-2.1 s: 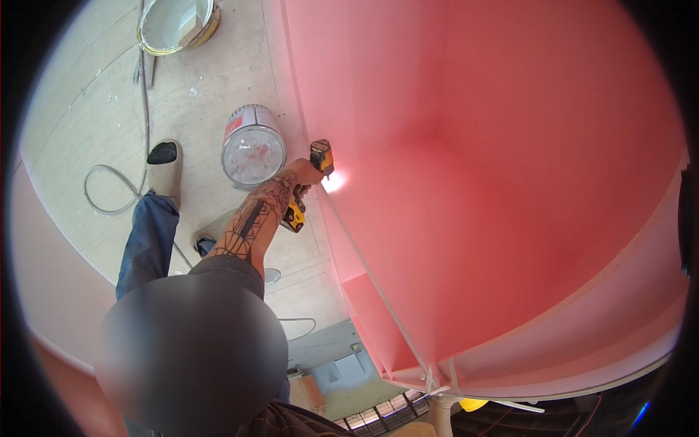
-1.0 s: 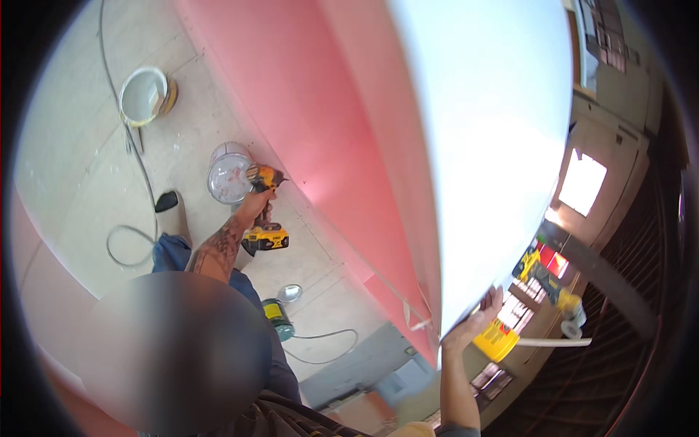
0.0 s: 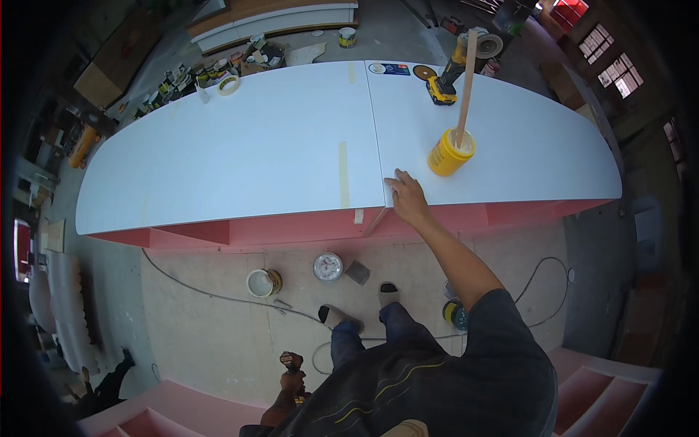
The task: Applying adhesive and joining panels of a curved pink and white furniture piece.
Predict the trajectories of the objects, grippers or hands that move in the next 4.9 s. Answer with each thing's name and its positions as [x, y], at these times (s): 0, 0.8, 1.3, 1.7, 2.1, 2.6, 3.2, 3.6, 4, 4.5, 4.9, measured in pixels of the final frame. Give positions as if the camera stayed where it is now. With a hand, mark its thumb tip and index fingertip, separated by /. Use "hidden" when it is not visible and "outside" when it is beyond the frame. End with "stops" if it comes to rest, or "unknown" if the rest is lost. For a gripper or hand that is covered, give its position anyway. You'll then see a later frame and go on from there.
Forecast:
orange and yellow cordless impact driver: [293, 374] [282, 358] [292, 355] [286, 383] [282, 382] [278, 356] [308, 354] [327, 379] [307, 375] [261, 323] [268, 253]
left hand: [305, 375]/[302, 377] [296, 361]/[293, 363] [306, 361]/[303, 360] [300, 368]/[300, 369] [287, 370]/[286, 373] [293, 367]/[289, 371] [323, 361]/[321, 366] [322, 363]/[319, 367] [309, 370]/[305, 372] [271, 315]/[266, 311] [286, 247]/[281, 230]
right hand: [394, 188]/[388, 174] [368, 171]/[368, 161] [365, 168]/[368, 163] [362, 167]/[369, 151] [358, 138]/[366, 123] [357, 139]/[359, 136] [356, 139]/[357, 137] [360, 141]/[363, 133] [395, 227]/[396, 205] [461, 333]/[463, 334] [447, 322]/[448, 324]

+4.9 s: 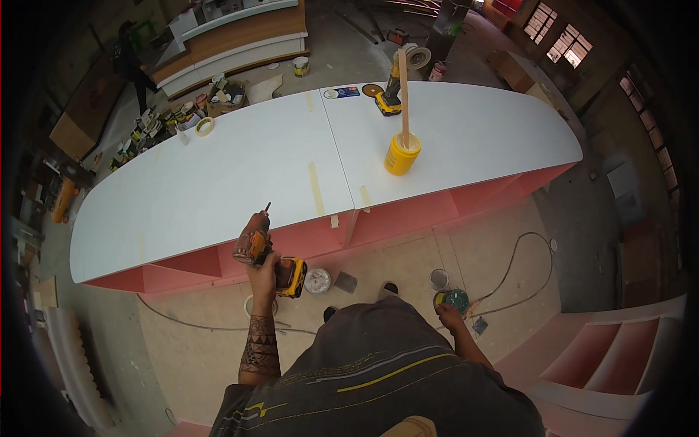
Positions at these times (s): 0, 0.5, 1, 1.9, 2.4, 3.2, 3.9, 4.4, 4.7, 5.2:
orange and yellow cordless impact driver: [265, 255] [308, 179] [314, 168] [306, 164] stops
yellow glue jar with wooden stick: [402, 154] [402, 154] [402, 154] [402, 154] [404, 151] [320, 131] [323, 119] stops
yellow and black angle grinder: [395, 82] [395, 82] [395, 82] [395, 82] [395, 82] [395, 82] [395, 82] [400, 79] [383, 73] [290, 74]
left hand: [278, 253]/[271, 240] [306, 182]/[296, 177] [301, 171]/[288, 167] [373, 216]/[349, 199] [415, 162]/[381, 137] [321, 125]/[283, 127] [364, 114]/[338, 99] [412, 77]/[397, 63] [387, 69]/[375, 63] [292, 69]/[274, 69]
right hand: [436, 306]/[437, 308] [455, 314]/[454, 318] [476, 296]/[476, 296] [460, 257]/[457, 258] [466, 260]/[469, 262] [483, 257]/[483, 258] [503, 224]/[507, 221] [448, 156]/[460, 148] stops

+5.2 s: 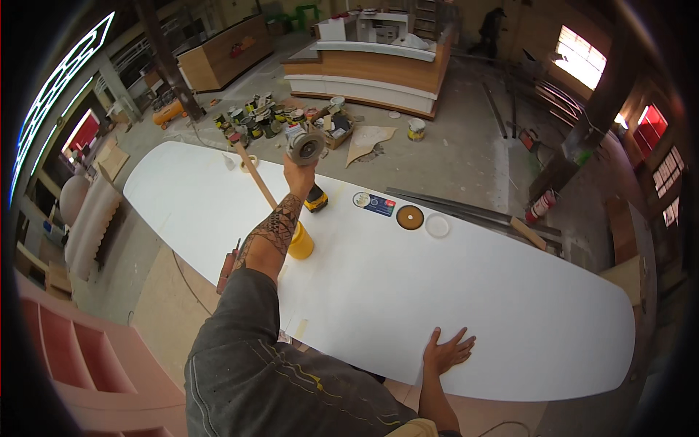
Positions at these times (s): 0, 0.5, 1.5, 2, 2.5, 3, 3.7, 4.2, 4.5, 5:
brown abrasive disc: [410, 217] [410, 217] [410, 217] [410, 217] [410, 217] [409, 222] [405, 223] [400, 223] [425, 222] [439, 229]
left hand: [317, 158]/[300, 150] [316, 158]/[296, 152] [364, 208]/[359, 198] [357, 205]/[356, 202] [359, 206]/[359, 204] [410, 233]/[403, 203] [408, 234]/[395, 199] [405, 229]/[392, 207] [423, 221]/[411, 208] [440, 244]/[435, 218]

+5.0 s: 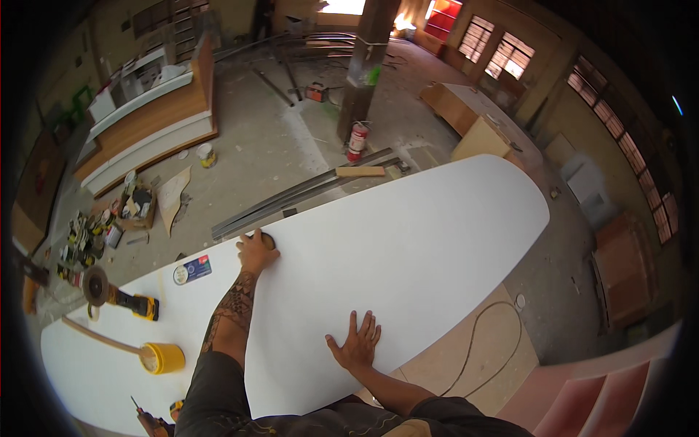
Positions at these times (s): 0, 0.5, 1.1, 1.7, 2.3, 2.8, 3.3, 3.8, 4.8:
brown abrasive disc: [263, 244] [300, 341] [162, 430] [157, 400] stops
short masking tape strip: [240, 417] [240, 417] [240, 417] [240, 417] [249, 421] [256, 426] hidden hidden hidden
left hand: [276, 254]/[256, 233] [318, 350]/[295, 323] [175, 424]/[152, 417] [165, 400]/[142, 398] [254, 420]/[247, 414] [265, 436]/[263, 433] outside [196, 282]/[194, 276] [194, 273]/[194, 275]
right hand: [329, 337]/[357, 313] [348, 322]/[371, 301] [281, 375]/[277, 366] [243, 396]/[247, 397] [253, 408]/[256, 405] [278, 352]/[273, 341] [301, 334]/[305, 316] stops

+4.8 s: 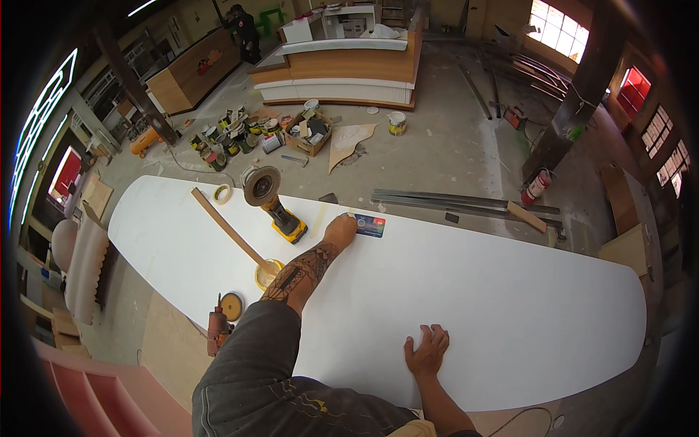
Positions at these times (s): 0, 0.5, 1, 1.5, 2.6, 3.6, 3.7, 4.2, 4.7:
left hand: [351, 227]/[349, 228] [351, 229]/[350, 230] [348, 215]/[345, 213] [359, 175]/[356, 174] [479, 307]/[485, 287] [467, 293]/[457, 279] [469, 285]/[457, 273] [560, 292]/[559, 280] [613, 340]/[617, 326]
right hand: [412, 340]/[426, 328] [414, 340]/[428, 328] [413, 341]/[426, 329] [408, 343]/[422, 332] [399, 337]/[411, 329] outside outside outside outside

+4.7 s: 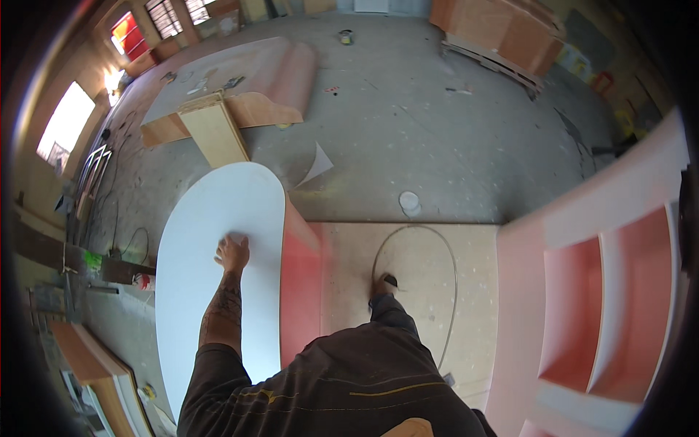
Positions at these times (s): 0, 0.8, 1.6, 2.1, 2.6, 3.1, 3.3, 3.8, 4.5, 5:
left hand: [247, 241]/[229, 233] [253, 266]/[229, 257] [253, 263]/[238, 268] [243, 271]/[244, 292] [252, 264]/[256, 284] [268, 268]/[269, 287] [262, 275]/[274, 286] [239, 273]/[259, 272] [219, 352]/[226, 358] [215, 377]/[223, 384]
right hand: [470, 393]/[469, 400] [420, 164]/[421, 167] [358, 112]/[362, 116] [316, 91]/[321, 94] [251, 102]/[256, 100] [214, 126]/[219, 126] [193, 142]/[198, 142] [143, 191]/[146, 192] [144, 253]/[147, 250] [155, 312]/[157, 308]

